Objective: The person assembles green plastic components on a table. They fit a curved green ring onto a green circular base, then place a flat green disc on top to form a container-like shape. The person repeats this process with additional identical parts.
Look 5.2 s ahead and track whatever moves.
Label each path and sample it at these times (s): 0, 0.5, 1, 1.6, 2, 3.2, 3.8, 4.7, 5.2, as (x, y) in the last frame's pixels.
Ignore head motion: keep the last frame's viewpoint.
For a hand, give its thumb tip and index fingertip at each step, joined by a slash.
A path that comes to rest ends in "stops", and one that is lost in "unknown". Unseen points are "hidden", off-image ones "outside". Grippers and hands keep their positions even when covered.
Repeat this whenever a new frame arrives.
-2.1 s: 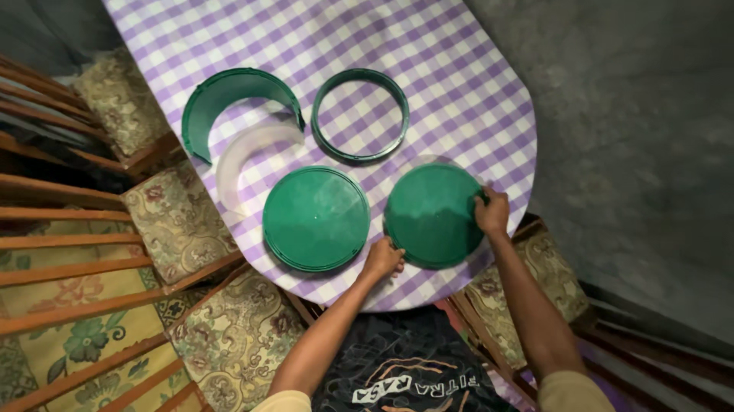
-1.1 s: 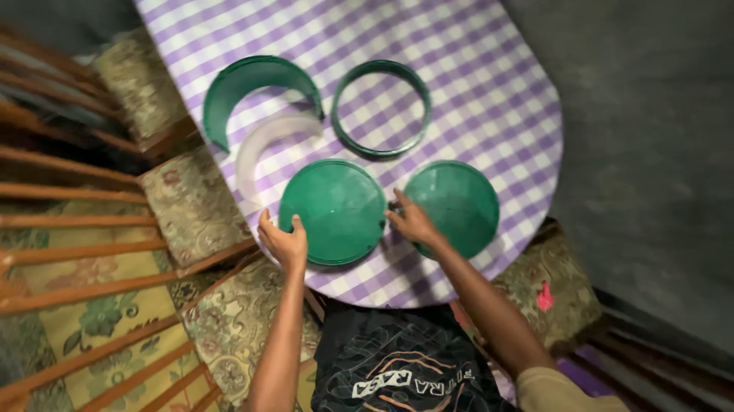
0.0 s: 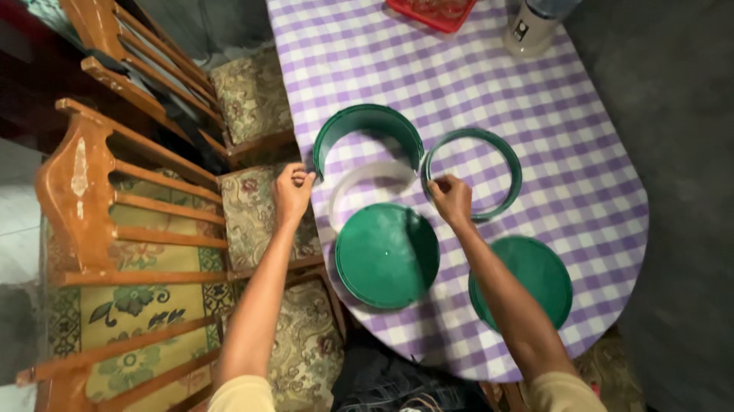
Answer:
dark green round disc: (523, 283) (523, 283) (523, 283) (523, 283) (523, 283) (523, 283) (522, 307) (510, 308) (501, 314)
curved green plastic wall panel: (367, 119) (372, 120) (372, 114) (458, 89) (573, 149) (626, 273) (602, 268) (654, 280) (621, 277)
left hand: (312, 175)/(303, 168) (328, 165)/(316, 164) (326, 162)/(313, 153) (373, 137)/(369, 122) (467, 175)/(466, 162) (472, 303)/(468, 290) (492, 332)/(473, 297) (482, 270)/(485, 257) (497, 274)/(521, 260)
right hand: (431, 181)/(436, 182) (417, 163)/(426, 166) (419, 149)/(424, 156) (512, 196)/(515, 201) (592, 255)/(631, 228) (627, 341)/(602, 327) (602, 335)/(597, 322) (644, 350)/(617, 330) (622, 340)/(593, 328)

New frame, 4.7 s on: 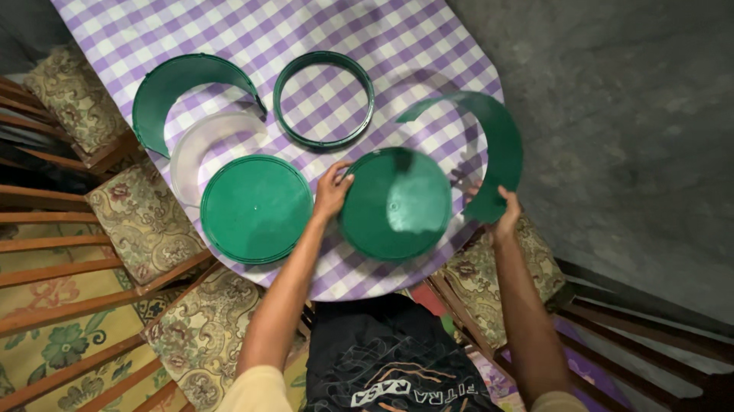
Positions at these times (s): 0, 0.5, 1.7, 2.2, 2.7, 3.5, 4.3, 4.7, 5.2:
curved green plastic wall panel: (498, 124) (473, 133) (450, 147) (464, 152) (459, 138) (451, 142) (422, 153) (424, 149) (425, 146)
left hand: (353, 178)/(352, 164) (376, 177)/(394, 155) (349, 218)/(344, 188) (346, 195)/(346, 177) (327, 165)/(334, 159) (352, 203)/(350, 185) (348, 168)/(350, 160) (356, 169)/(353, 156) (360, 161)/(366, 156)
right hand: (503, 189)/(483, 182) (486, 189)/(465, 190) (462, 222)/(468, 207) (470, 216)/(478, 200) (477, 190)/(473, 179) (474, 194)/(451, 197) (459, 189)/(451, 188) (461, 189)/(454, 183) (463, 188)/(458, 187)

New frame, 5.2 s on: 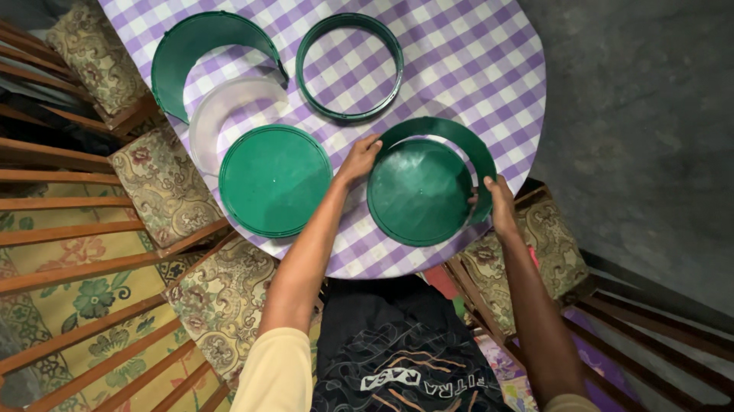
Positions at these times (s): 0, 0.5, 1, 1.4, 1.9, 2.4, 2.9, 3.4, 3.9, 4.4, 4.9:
curved green plastic wall panel: (451, 130) (452, 133) (451, 132) (447, 130) (446, 127) (456, 136) (457, 137) (464, 141) (468, 154) (464, 151) (457, 151)
left hand: (380, 143)/(387, 139) (380, 143)/(386, 136) (378, 148)/(384, 137) (374, 153)/(379, 141) (375, 157)/(377, 148) (380, 162)/(381, 159) (380, 160)/(383, 154) (382, 159)/(386, 151) (384, 161)/(390, 153) (382, 162)/(388, 155) (380, 163)/(387, 158)
right hand: (489, 179)/(482, 177) (495, 174)/(483, 174) (493, 176)/(486, 176) (489, 176)/(486, 170) (488, 173)/(490, 165) (495, 178)/(487, 182) (493, 180)/(489, 178) (495, 164)/(483, 171) (488, 163)/(482, 167) (477, 170)/(479, 167) (459, 163)/(466, 146)

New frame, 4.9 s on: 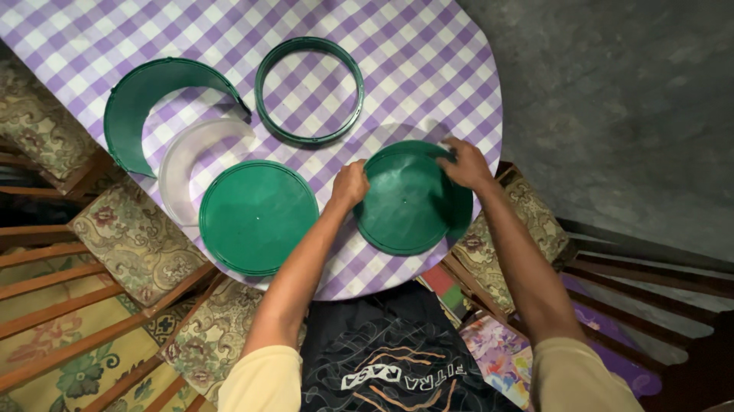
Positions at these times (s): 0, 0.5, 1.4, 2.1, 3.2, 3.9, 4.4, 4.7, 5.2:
dark green round disc: (405, 201) (405, 202) (405, 205) (405, 204) (410, 195) (424, 170) (451, 163) (460, 166) (464, 165)
curved green plastic wall panel: (434, 150) (433, 157) (432, 167) (448, 143) (421, 116) (416, 73) (485, 64) (506, 71) (521, 66)
left hand: (362, 174)/(367, 167) (362, 173)/(367, 167) (362, 152)/(369, 165) (365, 199)/(352, 190) (363, 151)/(369, 147) (396, 148)/(397, 134) (421, 157)/(400, 115) (429, 155)/(426, 119) (433, 156)/(432, 119)
right hand: (438, 161)/(441, 143) (409, 144)/(403, 140) (414, 156)/(398, 143) (441, 135)/(440, 125) (439, 113)/(422, 102) (416, 138)/(429, 123) (475, 121)/(493, 102) (486, 125)/(511, 110) (489, 122)/(523, 103)

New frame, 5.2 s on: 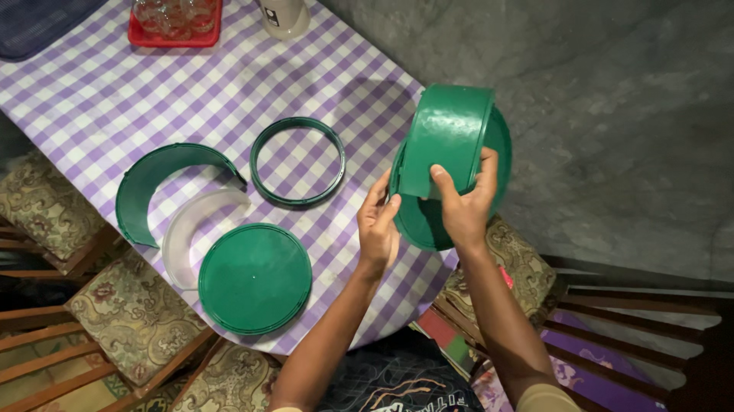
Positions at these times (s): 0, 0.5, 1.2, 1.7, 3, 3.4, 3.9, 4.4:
dark green round disc: (424, 204) (415, 189) (410, 159) (411, 154) (375, 128) (379, 130) (384, 142) (389, 140)
curved green plastic wall panel: (453, 124) (456, 124) (461, 126) (460, 127) (416, 127) (416, 128) (420, 132) (424, 137)
left hand: (398, 199)/(394, 168) (405, 200)/(396, 169) (407, 202)/(399, 170) (406, 200)/(399, 169) (386, 175)/(378, 139) (388, 181)/(379, 146) (389, 184)/(378, 150) (395, 187)/(379, 151)
right hand: (436, 167)/(460, 151) (440, 160)/(467, 141) (439, 161)/(470, 138) (438, 160)/(469, 136) (424, 208)/(422, 167) (412, 160)/(428, 129) (412, 166)/(432, 132) (418, 169)/(436, 137)

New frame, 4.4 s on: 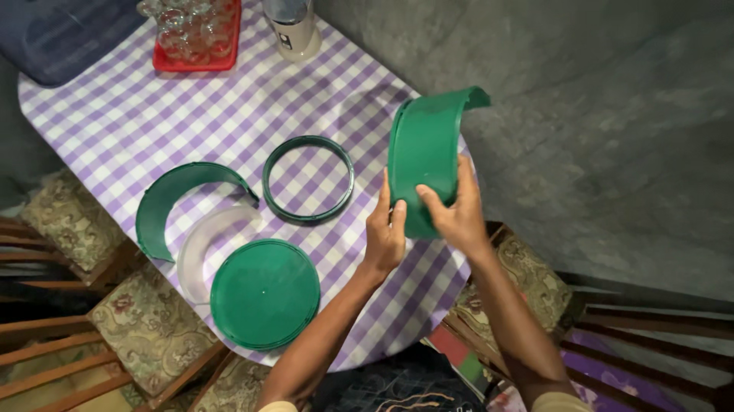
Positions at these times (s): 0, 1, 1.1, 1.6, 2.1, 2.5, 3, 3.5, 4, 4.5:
dark green round disc: (393, 158) (390, 146) (390, 146) (391, 145) (390, 143) (394, 139) (395, 148) (393, 148) (394, 153) (397, 149)
left hand: (400, 203)/(384, 167) (396, 183)/(394, 160) (396, 185)/(396, 163) (392, 186)/(394, 169) (390, 185)/(393, 167) (390, 182)/(396, 163) (394, 187)/(393, 160) (399, 190)/(390, 159) (394, 189)/(387, 160) (395, 199)/(389, 173)
right hand: (421, 185)/(439, 155) (418, 176)/(432, 151) (419, 172)/(435, 147) (419, 177)/(435, 152) (422, 178)/(438, 153) (416, 182)/(433, 156) (419, 180)/(436, 155) (418, 184)/(436, 164) (417, 186)/(433, 170) (432, 145)/(439, 125)

